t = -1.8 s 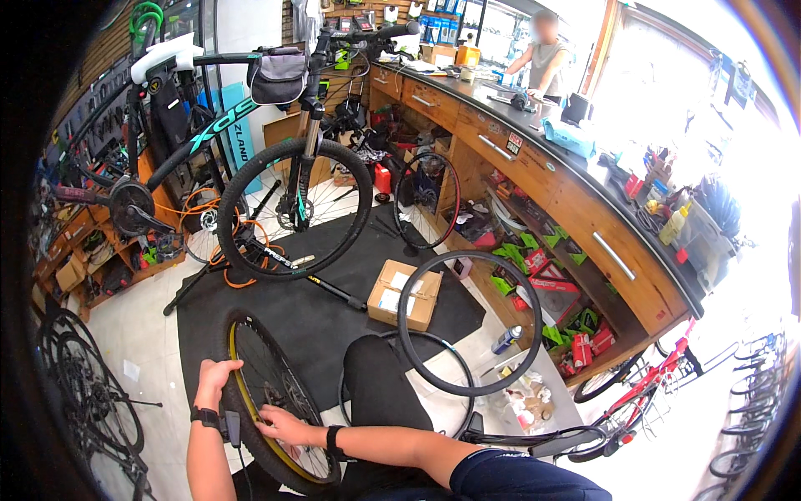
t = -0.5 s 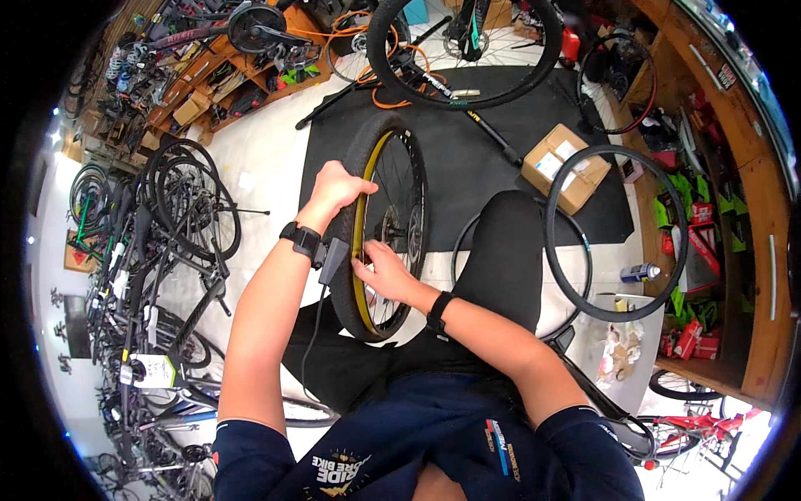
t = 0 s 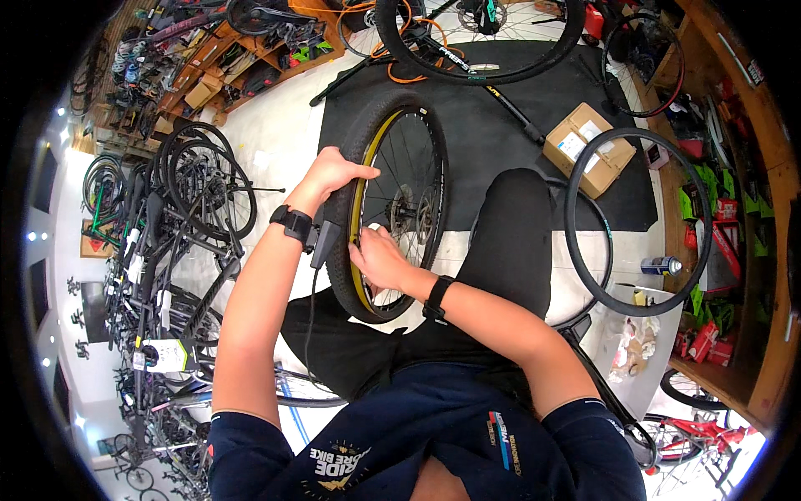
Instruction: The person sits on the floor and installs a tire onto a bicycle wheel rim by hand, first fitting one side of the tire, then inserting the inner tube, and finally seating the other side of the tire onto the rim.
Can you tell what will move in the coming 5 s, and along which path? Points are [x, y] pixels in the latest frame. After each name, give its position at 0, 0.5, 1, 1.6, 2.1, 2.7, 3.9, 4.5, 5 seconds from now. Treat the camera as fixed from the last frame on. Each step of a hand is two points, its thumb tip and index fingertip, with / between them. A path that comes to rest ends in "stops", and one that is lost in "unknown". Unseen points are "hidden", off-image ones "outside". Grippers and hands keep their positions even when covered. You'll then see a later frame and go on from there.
black knobby bicycle tire: [353, 207] [370, 204] [403, 152] [406, 177] [410, 160] [420, 149] [385, 163] [360, 184] [371, 174]
spoked bicycle wheel with yellow rim tape: [399, 210] [406, 213] [415, 196] [408, 211] [405, 201] [405, 201] [402, 204] [397, 214] [394, 208]
left hand: [373, 174]/[359, 171] [391, 176]/[371, 174] [373, 185]/[366, 156] [361, 215]/[361, 184] [375, 191]/[365, 155] [399, 176]/[392, 144] [345, 205]/[346, 159] [353, 219]/[345, 190] [367, 199]/[366, 170]
right hand: [351, 248]/[362, 243] [361, 254]/[368, 249] [454, 177]/[460, 158] [464, 186]/[449, 149] [456, 170]/[458, 132] [450, 164]/[450, 132] [435, 172]/[426, 137] [393, 202]/[383, 167] [388, 188]/[383, 163]

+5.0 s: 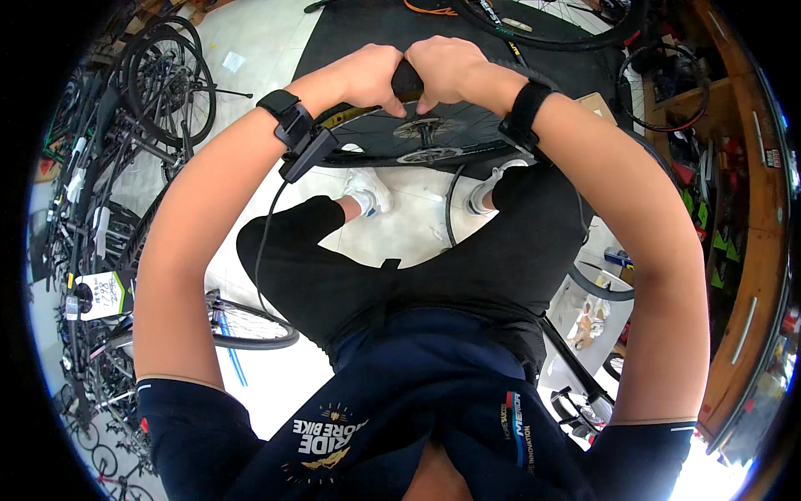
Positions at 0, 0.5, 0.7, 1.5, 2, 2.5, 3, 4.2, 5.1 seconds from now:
black knobby bicycle tire: [408, 85] [419, 75] [425, 67] [437, 85] [423, 74] [474, 99] [445, 94] [435, 91] [495, 100]
spoked bicycle wheel with yellow rim tape: [423, 130] [430, 121] [435, 121] [462, 131] [439, 126] [454, 135] [450, 135] [443, 128] [474, 148]
left hand: [396, 111]/[400, 80] [402, 74]/[396, 55] [412, 76]/[407, 49] [361, 148]/[355, 95] [354, 154]/[350, 103] [441, 140]/[440, 89] [438, 122]/[434, 88] [387, 140]/[381, 97] [497, 132]/[462, 118]
right hand: [425, 106]/[425, 78] [426, 59]/[423, 54] [438, 68]/[436, 52] [508, 111]/[509, 75] [510, 95]/[508, 59] [523, 123]/[514, 62] [468, 121]/[463, 88] [494, 106]/[487, 71] [520, 103]/[489, 104]

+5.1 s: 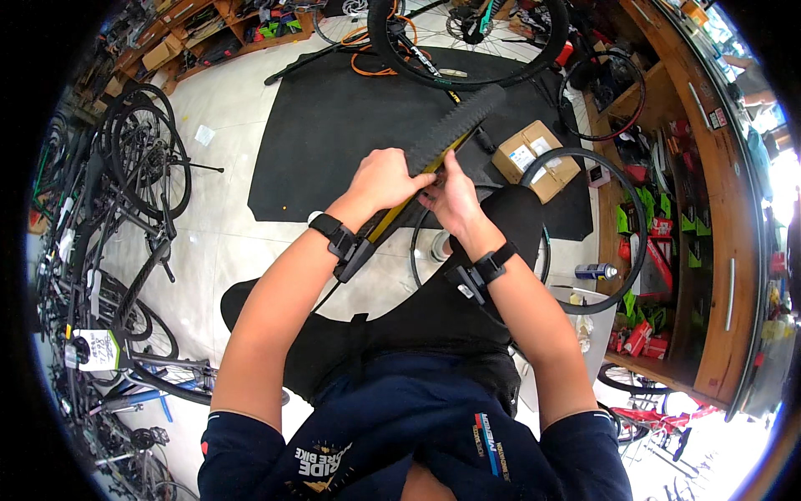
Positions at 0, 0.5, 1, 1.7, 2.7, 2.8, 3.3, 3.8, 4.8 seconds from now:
black knobby bicycle tire: [425, 153] [390, 151] [353, 182] [332, 191] [335, 193] [337, 191] [319, 209] [311, 218] [306, 199]
spoked bicycle wheel with yellow rim tape: [416, 200] [429, 193] [435, 202] [402, 184] [412, 178] [410, 176] [429, 176] [448, 175] [439, 166]
left hand: [430, 182]/[400, 175] [375, 148]/[356, 157] [342, 158]/[324, 159] [341, 144]/[314, 147] [344, 136]/[309, 133] [347, 132]/[312, 128] [318, 142]/[297, 138] [302, 136]/[299, 139] [288, 145]/[282, 144]
right hand: [449, 150]/[423, 157] [442, 166]/[429, 187] [456, 133]/[452, 161] [410, 121]/[416, 145] [416, 113]/[422, 140] [411, 112]/[419, 139] [479, 97]/[476, 126] [505, 104]/[498, 127] [490, 98]/[484, 127]

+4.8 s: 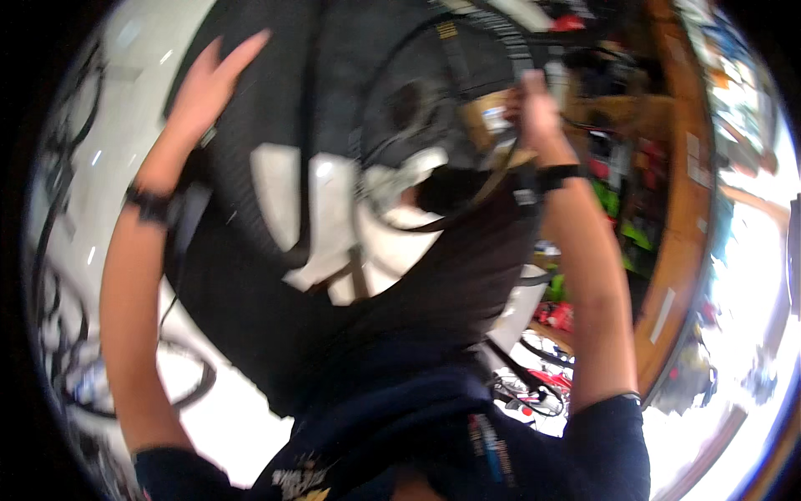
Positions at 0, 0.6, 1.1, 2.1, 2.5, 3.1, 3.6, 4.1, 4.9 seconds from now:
black knobby bicycle tire: [257, 132] [296, 106] [302, 104] [315, 108] [323, 106] [322, 111] [315, 112] [311, 111] [308, 108]
spoked bicycle wheel with yellow rim tape: [438, 119] [440, 121] [436, 120] [432, 124] [432, 131] [427, 137] [420, 129] stops
left hand: [253, 46]/[237, 43] [247, 59]/[221, 56] [249, 55]/[223, 52] [279, 50]/[240, 47] [297, 47]/[259, 40] [325, 45]/[281, 39] [312, 49]/[271, 44] [290, 47]/[252, 45] [276, 47]/[241, 48]
right hand: [534, 72]/[511, 97] [496, 63]/[470, 91] [483, 56]/[458, 86] [468, 57]/[440, 89] [475, 66]/[446, 97] [472, 82]/[449, 102] [461, 71]/[460, 83] [419, 87]/[454, 57] [410, 82]/[442, 50]

